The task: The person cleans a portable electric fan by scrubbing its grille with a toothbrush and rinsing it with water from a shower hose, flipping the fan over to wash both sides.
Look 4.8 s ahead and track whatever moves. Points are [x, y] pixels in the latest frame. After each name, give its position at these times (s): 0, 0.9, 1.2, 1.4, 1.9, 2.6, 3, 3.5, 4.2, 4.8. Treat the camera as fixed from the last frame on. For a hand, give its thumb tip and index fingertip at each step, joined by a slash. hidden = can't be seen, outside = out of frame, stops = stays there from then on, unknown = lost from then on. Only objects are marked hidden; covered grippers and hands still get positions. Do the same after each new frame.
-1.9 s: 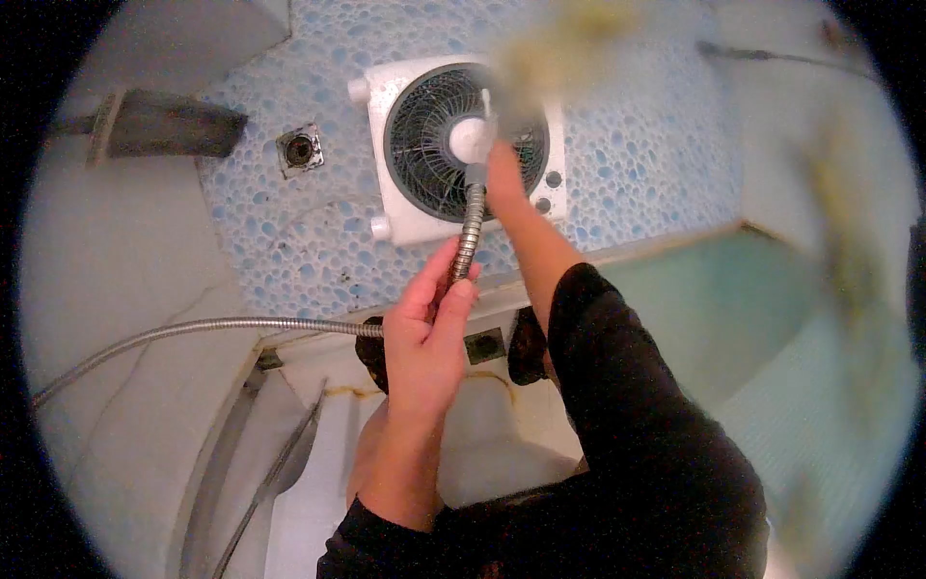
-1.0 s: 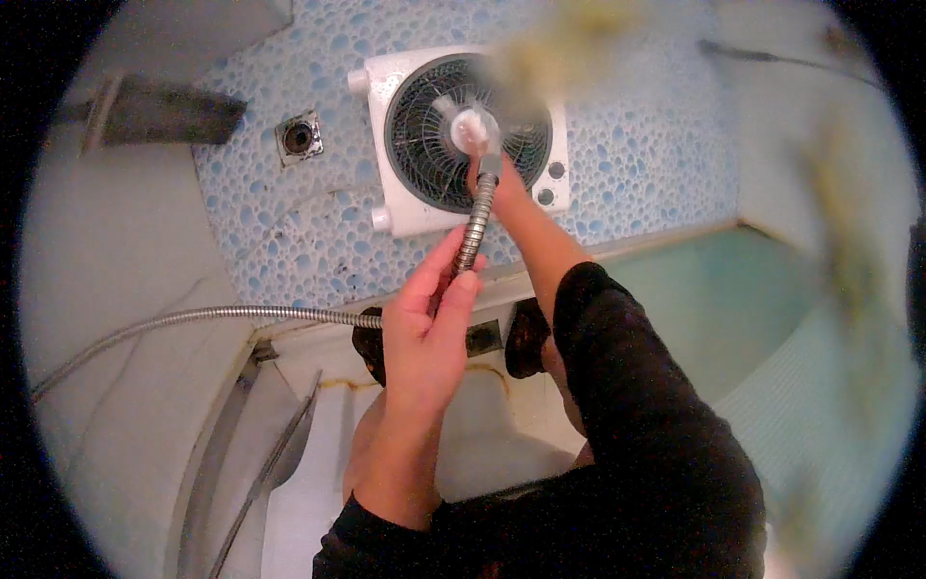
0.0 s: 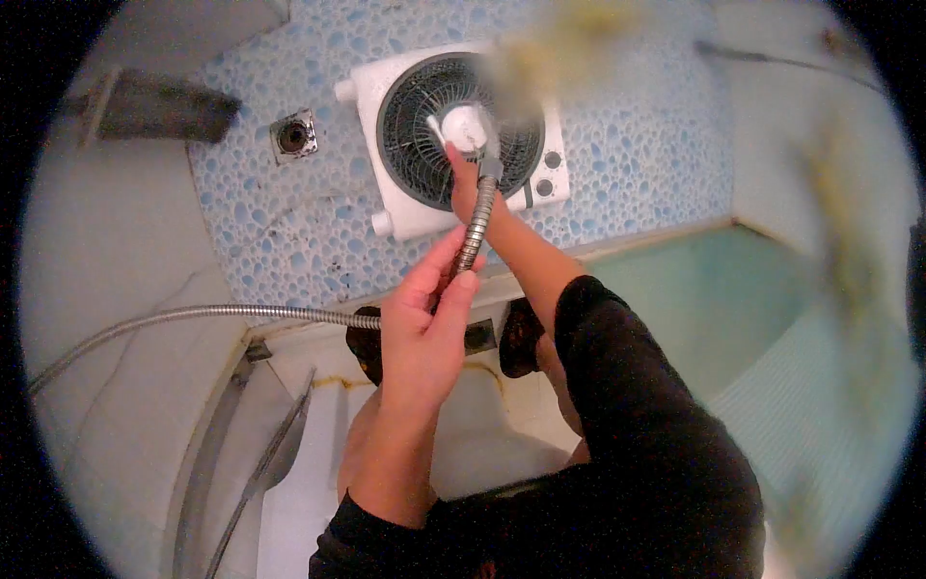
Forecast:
white and green toothbrush: [440, 136] [562, 157] [542, 183] [524, 200] [525, 152] [463, 157] [424, 162] [427, 102] [413, 118] [450, 165]
left hand: [468, 277]/[459, 233] [465, 264]/[455, 224] [470, 278]/[462, 236] [473, 276]/[466, 237] [470, 286]/[469, 247] [458, 290]/[460, 253] [471, 282]/[474, 241] [462, 270]/[453, 231] [469, 273]/[464, 231] [476, 272]/[475, 229]
right hand: [458, 173]/[455, 144] [551, 168]/[564, 149] [525, 195]/[544, 181] [509, 216]/[531, 201] [498, 188]/[522, 158] [498, 163]/[517, 146] [450, 196]/[439, 165] [452, 135]/[443, 106] [447, 142]/[426, 120] [475, 205]/[460, 176]

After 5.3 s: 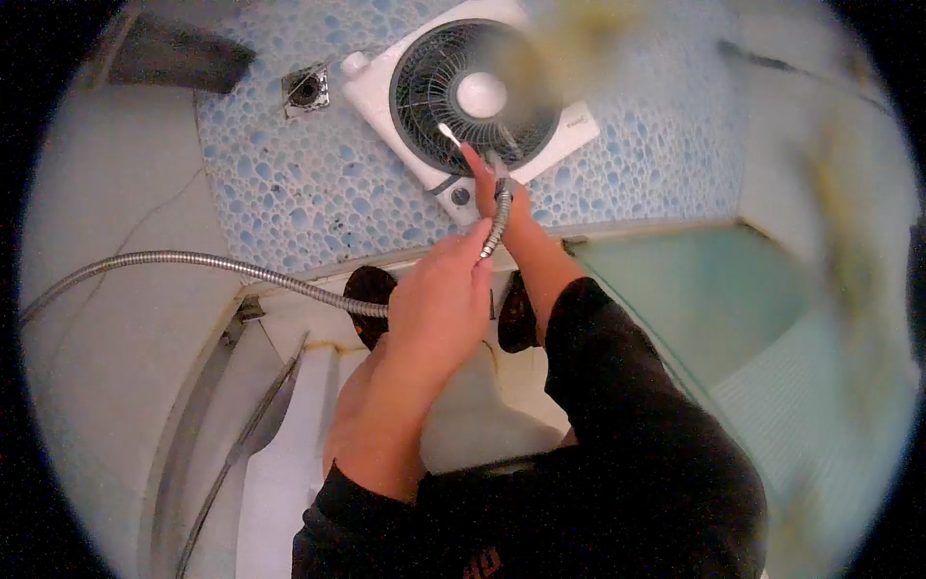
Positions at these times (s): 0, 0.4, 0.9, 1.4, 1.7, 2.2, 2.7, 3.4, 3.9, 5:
white and green toothbrush: [454, 140] [484, 167] [488, 208] [487, 230] [460, 171] [574, 233] [548, 326] [562, 303] [564, 307] [661, 308]
flexible metal shower hose: [489, 245] [421, 235] [460, 253] [466, 248] [472, 247] [477, 201] [485, 217] [522, 64] [522, 164] [312, 299]
left hand: [485, 263]/[482, 228] [416, 248]/[414, 217] [452, 268]/[451, 240] [456, 265]/[459, 235] [463, 264]/[466, 231] [471, 227]/[468, 183] [493, 247]/[481, 194] [538, 82]/[515, 49] [530, 188]/[514, 140] [308, 312]/[318, 291]
right hand: [482, 185]/[471, 148] [512, 208]/[497, 176] [506, 246]/[495, 214] [498, 268]/[494, 233] [491, 214]/[484, 180] [569, 250]/[580, 212] [547, 356]/[549, 299] [562, 331]/[561, 278] [562, 336]/[565, 279] [669, 315]/[661, 281]

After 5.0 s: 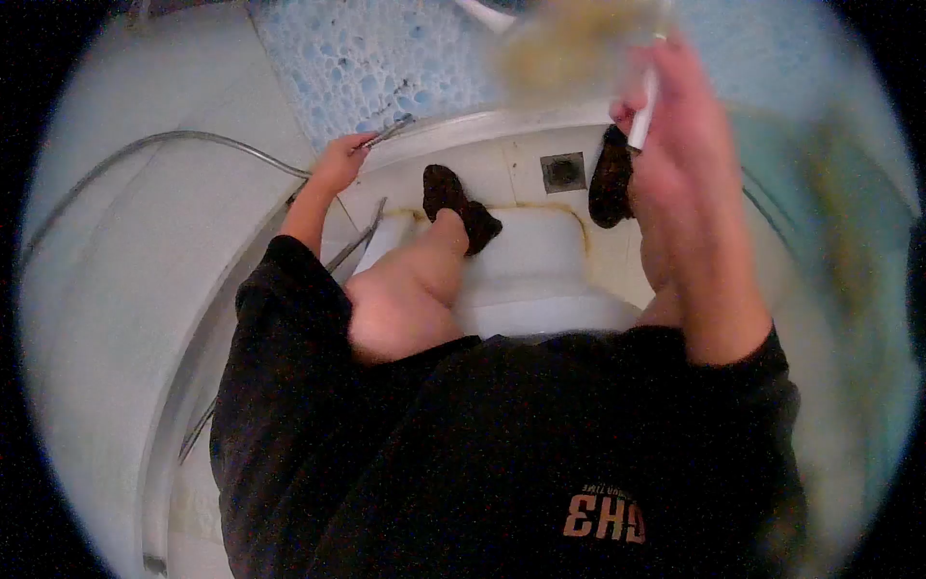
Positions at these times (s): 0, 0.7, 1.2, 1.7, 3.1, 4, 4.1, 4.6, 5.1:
white and green toothbrush: [657, 51] [639, 22] [666, 10] [753, 28] [684, 41] [704, 52] [706, 45] [646, 58] [577, 81]
flexible metal shower hose: [369, 142] [351, 157] [415, 128] [499, 99] [321, 118] outside outside outside outside
left hand: [365, 153]/[375, 136] [342, 166]/[353, 153] [401, 135]/[415, 125] [491, 103]/[507, 95] [326, 122]/[328, 106] outside outside outside outside
right hand: [660, 47]/[652, 30] [646, 25]/[625, 10] [681, 16]/[657, 2] [763, 29]/[747, 11] [699, 5]/outside [709, 56]/[706, 34] [710, 50]/[707, 29] unknown

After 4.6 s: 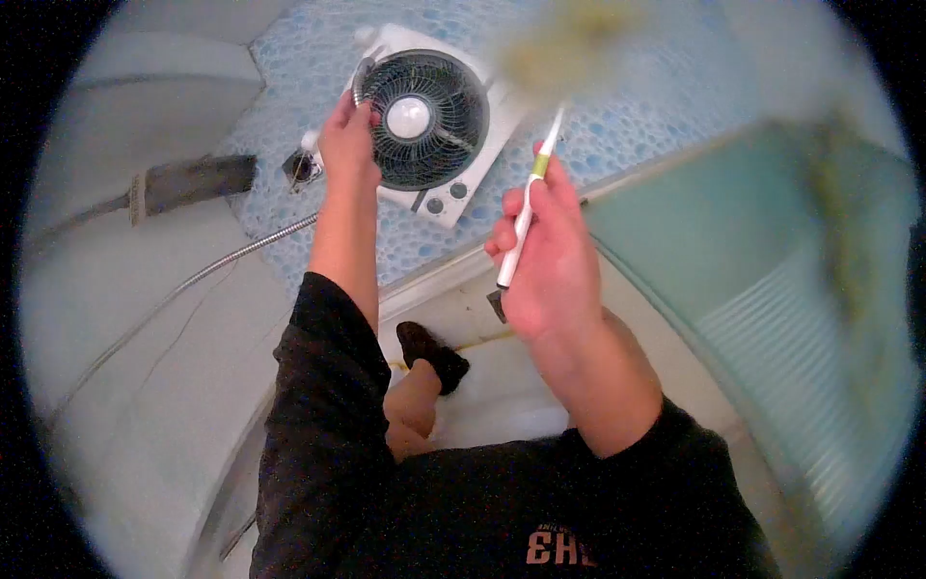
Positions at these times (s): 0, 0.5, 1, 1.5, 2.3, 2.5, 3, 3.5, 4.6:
white and green toothbrush: [548, 167] [487, 220] [490, 177] [394, 242] [371, 271] [373, 268] [393, 273] [410, 275] [423, 261]
flexible metal shower hose: [359, 98] [411, 113] [467, 133] [418, 192] [305, 236] [288, 234] [279, 228] [277, 225] [335, 92]
left hand: [369, 103]/[359, 91] [417, 113]/[409, 96] [468, 139]/[464, 122] [410, 228]/[415, 206] [309, 250]/[303, 232] [292, 244]/[287, 230] [283, 235]/[278, 224] [284, 233]/[276, 220] [346, 97]/[337, 88]

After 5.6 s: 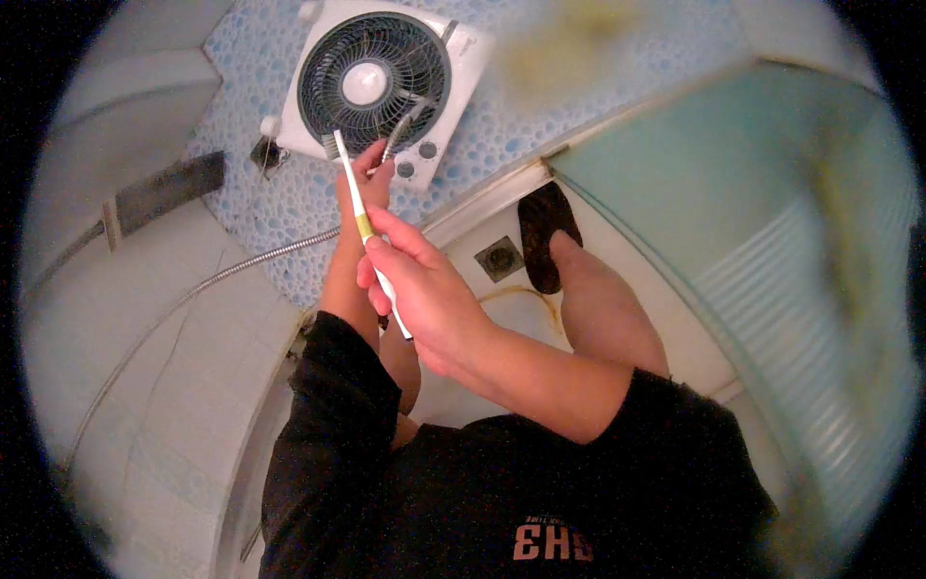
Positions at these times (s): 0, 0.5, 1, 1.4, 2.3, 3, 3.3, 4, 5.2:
white and green toothbrush: [366, 233] [365, 230] [364, 232] [367, 233] [392, 223] stops
flexible metal shower hose: [388, 153] [381, 197] [378, 183] [331, 183] [307, 214] [276, 216] [275, 216] [318, 209] [324, 216]
left hand: [389, 163]/[383, 145] [383, 209]/[382, 191] [379, 187]/[371, 173] [337, 192]/[330, 174] [309, 225]/[306, 203] [275, 228]/[273, 206] [275, 226]/[272, 205] [317, 221]/[318, 198] [320, 226]/[322, 208]
right hand: [373, 242]/[359, 219] [373, 234]/[355, 213] [367, 240]/[356, 216] [371, 242]/[361, 217] [394, 228]/[388, 206] stops

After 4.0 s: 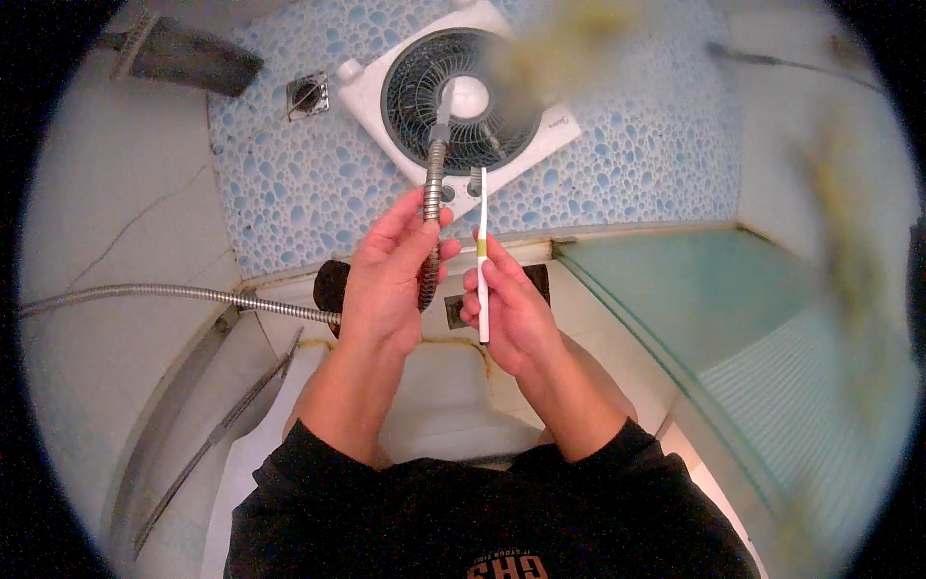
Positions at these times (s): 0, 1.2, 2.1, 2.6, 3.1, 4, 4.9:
white and green toothbrush: [482, 255] [481, 256] [487, 256] [520, 252] [499, 241] [418, 88] [422, 85]
flexible metal shower hose: [431, 208] [419, 216] [453, 243] [488, 260] [477, 252] [423, 230] hidden
left hand: [433, 222]/[428, 195] [420, 225]/[412, 203] [453, 249]/[456, 226] [487, 263]/[493, 244] [474, 259]/[482, 236] [411, 245]/[420, 222] unknown
right hand: [488, 265]/[479, 238] [487, 265]/[477, 237] [492, 264]/[484, 236] [523, 259]/[520, 237] [504, 244]/[501, 222] [441, 129]/[428, 96] [440, 122]/[428, 87]

